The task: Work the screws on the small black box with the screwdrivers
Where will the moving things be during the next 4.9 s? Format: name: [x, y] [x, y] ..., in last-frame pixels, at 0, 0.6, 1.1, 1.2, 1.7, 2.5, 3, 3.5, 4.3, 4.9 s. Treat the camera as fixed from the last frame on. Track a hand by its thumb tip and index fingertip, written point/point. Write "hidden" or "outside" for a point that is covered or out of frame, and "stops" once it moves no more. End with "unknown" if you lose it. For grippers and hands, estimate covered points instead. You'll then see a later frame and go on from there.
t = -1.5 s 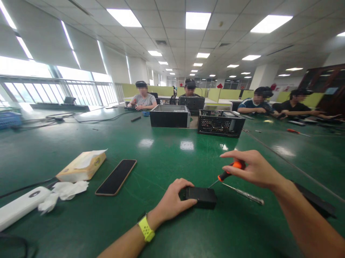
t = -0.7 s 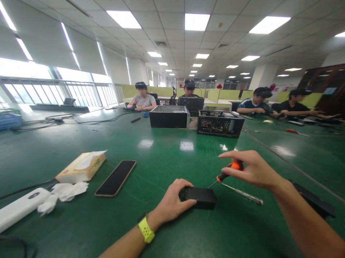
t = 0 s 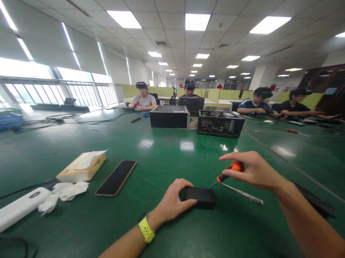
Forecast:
orange and black screwdriver: [225, 175] [221, 171] [223, 174] [224, 175] [218, 178] [215, 179] [217, 182] [213, 179] [213, 179] [213, 169]
right hand: [224, 172]/[220, 162] [227, 171]/[219, 162] [225, 170]/[219, 161] [224, 169]/[222, 166] [218, 165]/[221, 170] [217, 170]/[217, 170] [220, 177]/[214, 168] [222, 176]/[214, 166] [223, 175]/[215, 166] [220, 166]/[217, 162]

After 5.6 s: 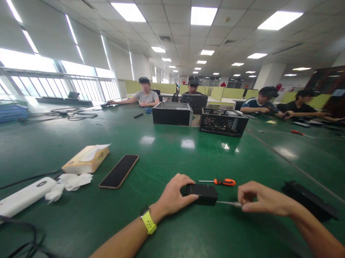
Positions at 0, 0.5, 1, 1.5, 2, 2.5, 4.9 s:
clear-handled tester screwdriver: [238, 204] [235, 199] [234, 204] [234, 203] [228, 195] [235, 200] [242, 205]
small black box: [201, 194] [200, 194] [200, 194] [201, 194] [200, 194] [199, 193] [270, 168]
left hand: [198, 197]/[197, 186] [198, 198]/[197, 186] [198, 199]/[197, 187] [198, 198]/[197, 187] [198, 199]/[197, 187] [196, 195]/[193, 183] [191, 184]/[191, 178]
right hand: [242, 209]/[245, 208] [236, 202]/[239, 204] [235, 203]/[244, 214] [236, 201]/[247, 213] [228, 194]/[236, 203] [234, 202]/[239, 210] [266, 163]/[270, 162]

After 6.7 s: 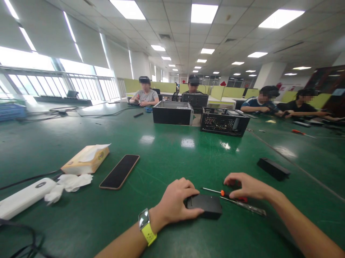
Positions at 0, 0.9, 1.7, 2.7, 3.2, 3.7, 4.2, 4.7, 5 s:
orange and black screwdriver: [226, 194] [227, 199] [228, 197] [227, 168] [230, 175] [227, 172] [231, 175] [233, 178] [234, 178]
clear-handled tester screwdriver: [245, 206] [245, 206] [250, 215] stops
right hand: [230, 193]/[227, 186] [241, 206]/[249, 205] [238, 199]/[238, 196] [229, 159]/[228, 161] [229, 164]/[227, 160] [232, 167]/[225, 158] [234, 168]/[227, 157] [234, 170]/[227, 160] [234, 170]/[229, 163]

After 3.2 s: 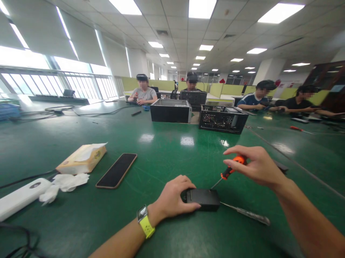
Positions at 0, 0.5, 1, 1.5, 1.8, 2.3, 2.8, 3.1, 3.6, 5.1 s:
orange and black screwdriver: [227, 173] [225, 170] [228, 172] [230, 176] [231, 175] [228, 172] [225, 172] [224, 169] [228, 170] [219, 181]
right hand: [226, 162]/[225, 157] [229, 164]/[223, 156] [231, 166]/[224, 154] [231, 167]/[224, 158] [232, 168]/[226, 160] [232, 165]/[225, 159] [231, 166]/[225, 159] [230, 165]/[223, 157] [231, 163]/[230, 163] [227, 178]/[219, 165]

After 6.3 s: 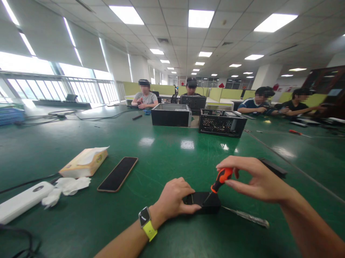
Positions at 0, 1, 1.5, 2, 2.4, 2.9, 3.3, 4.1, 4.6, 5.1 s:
orange and black screwdriver: [217, 185] [222, 187] [223, 189] [221, 189] [222, 189] [221, 187] [222, 187] [222, 170] [220, 180] [220, 180]
right hand: [226, 182]/[218, 170] [224, 185]/[240, 183] [226, 183]/[241, 184] [228, 185]/[235, 183] [228, 185]/[239, 184] [230, 185]/[229, 179] [231, 186]/[231, 180] [231, 168]/[230, 167] [248, 221]/[248, 212] [242, 214]/[246, 219]

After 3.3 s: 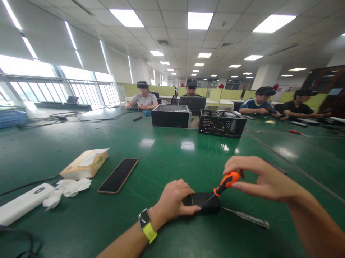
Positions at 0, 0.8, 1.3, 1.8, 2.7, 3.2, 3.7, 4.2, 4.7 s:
orange and black screwdriver: [221, 188] [222, 170] [220, 180] stops
clear-handled tester screwdriver: [246, 217] [246, 217] [244, 215] [242, 211] [225, 203] [226, 196] [224, 205] [219, 199] [224, 202]
left hand: [201, 210]/[195, 196] [200, 210]/[195, 196] [199, 209]/[195, 195] [199, 209]/[195, 196] [197, 208]/[194, 194] [197, 208]/[193, 195] [196, 209]/[192, 195] [192, 207]/[193, 196] [191, 207]/[193, 197]
right hand: [230, 187]/[230, 181] [230, 169]/[229, 167] [249, 222]/[249, 213] [242, 215]/[246, 220] [225, 206]/[225, 209] [224, 199]/[223, 203] [223, 203]/[227, 212] [220, 201]/[224, 208] [222, 208]/[220, 195]

